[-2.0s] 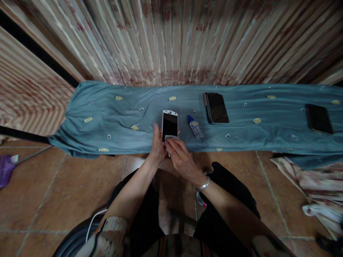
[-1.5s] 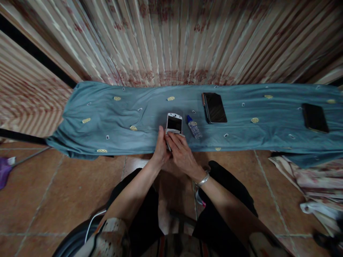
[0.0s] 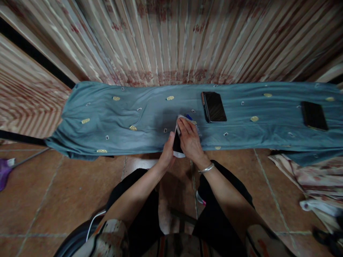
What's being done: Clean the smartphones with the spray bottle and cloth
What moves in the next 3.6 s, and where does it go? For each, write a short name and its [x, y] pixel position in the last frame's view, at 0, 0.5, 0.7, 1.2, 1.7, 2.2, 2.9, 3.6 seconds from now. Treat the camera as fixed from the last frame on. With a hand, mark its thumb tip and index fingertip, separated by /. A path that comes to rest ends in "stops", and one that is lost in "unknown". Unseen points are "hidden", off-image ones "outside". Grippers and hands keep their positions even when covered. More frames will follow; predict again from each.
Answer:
white smartphone: [180, 137] [179, 137] [179, 137] [174, 133] [170, 131] [168, 129] [168, 128] [164, 126]
small grey cleaning cloth: [185, 121] [185, 122] [185, 122] [182, 127] [178, 132] [172, 140] [169, 142] [172, 139]
left hand: [172, 132]/[181, 126] [171, 130]/[182, 126] [170, 129]/[181, 125] [163, 126]/[177, 123] [160, 125]/[173, 122] [155, 125]/[169, 126] [154, 123]/[175, 123] [149, 120]/[167, 120]
right hand: [183, 133]/[177, 120] [186, 133]/[181, 119] [186, 133]/[181, 119] [182, 136]/[177, 123] [179, 142]/[172, 129] [174, 148]/[167, 138] [169, 152]/[160, 145] [175, 150]/[166, 141]

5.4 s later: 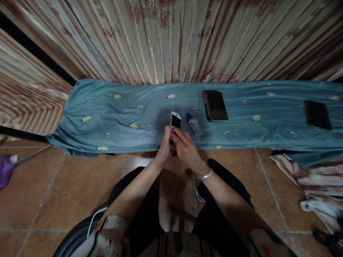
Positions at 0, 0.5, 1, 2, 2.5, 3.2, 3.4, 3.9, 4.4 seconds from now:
white smartphone: [175, 128] [178, 133] [172, 127] [166, 124] [170, 124] [180, 133] [181, 135] [183, 137] [183, 140]
small grey cleaning cloth: [175, 133] [179, 121] [170, 133] [175, 135] [179, 135] [189, 126] [191, 125] [192, 123] [186, 121]
left hand: [167, 126]/[178, 127] [173, 130]/[180, 125] [163, 123]/[177, 123] [152, 118]/[170, 118] [161, 123]/[175, 121] [172, 129]/[181, 127] [174, 131]/[183, 130] [177, 133]/[185, 132] [175, 130]/[188, 129]
right hand: [175, 142]/[166, 133] [178, 132]/[172, 123] [172, 142]/[163, 134] [177, 141]/[170, 135] [181, 137]/[175, 131] [192, 126]/[187, 121] [194, 126]/[189, 118] [195, 125]/[189, 117] [186, 130]/[177, 121]

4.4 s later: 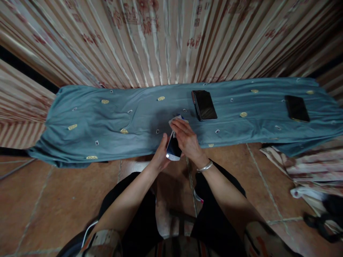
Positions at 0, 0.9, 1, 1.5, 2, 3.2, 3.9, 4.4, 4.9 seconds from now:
white smartphone: [175, 142] [164, 132] [166, 132] [171, 137] [168, 135] [161, 127] [171, 134] [172, 138] [169, 135]
small grey cleaning cloth: [176, 123] [168, 134] [169, 132] [175, 127] [177, 127] [163, 141] [170, 130] [175, 124] [178, 126]
left hand: [167, 133]/[179, 131] [153, 129]/[166, 127] [156, 130]/[168, 126] [163, 131]/[172, 126] [159, 130]/[170, 125] [146, 124]/[165, 124] [158, 130]/[170, 127] [163, 132]/[174, 125] [160, 129]/[173, 124]
right hand: [177, 132]/[167, 124] [168, 146]/[158, 136] [170, 145]/[160, 134] [174, 138]/[166, 126] [175, 136]/[169, 124] [163, 155]/[153, 145] [169, 143]/[160, 132] [175, 137]/[166, 124] [177, 136]/[171, 122]

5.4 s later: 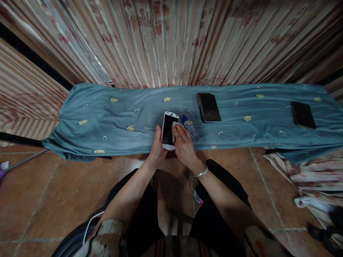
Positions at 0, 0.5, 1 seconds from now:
white smartphone: [170, 131] [165, 127] [160, 125]
small grey cleaning cloth: [176, 129] [168, 137] [166, 139]
left hand: [158, 124]/[173, 123] [151, 122]/[169, 121] [147, 120]/[164, 120]
right hand: [178, 138]/[171, 126] [169, 148]/[162, 136] [169, 148]/[160, 139]

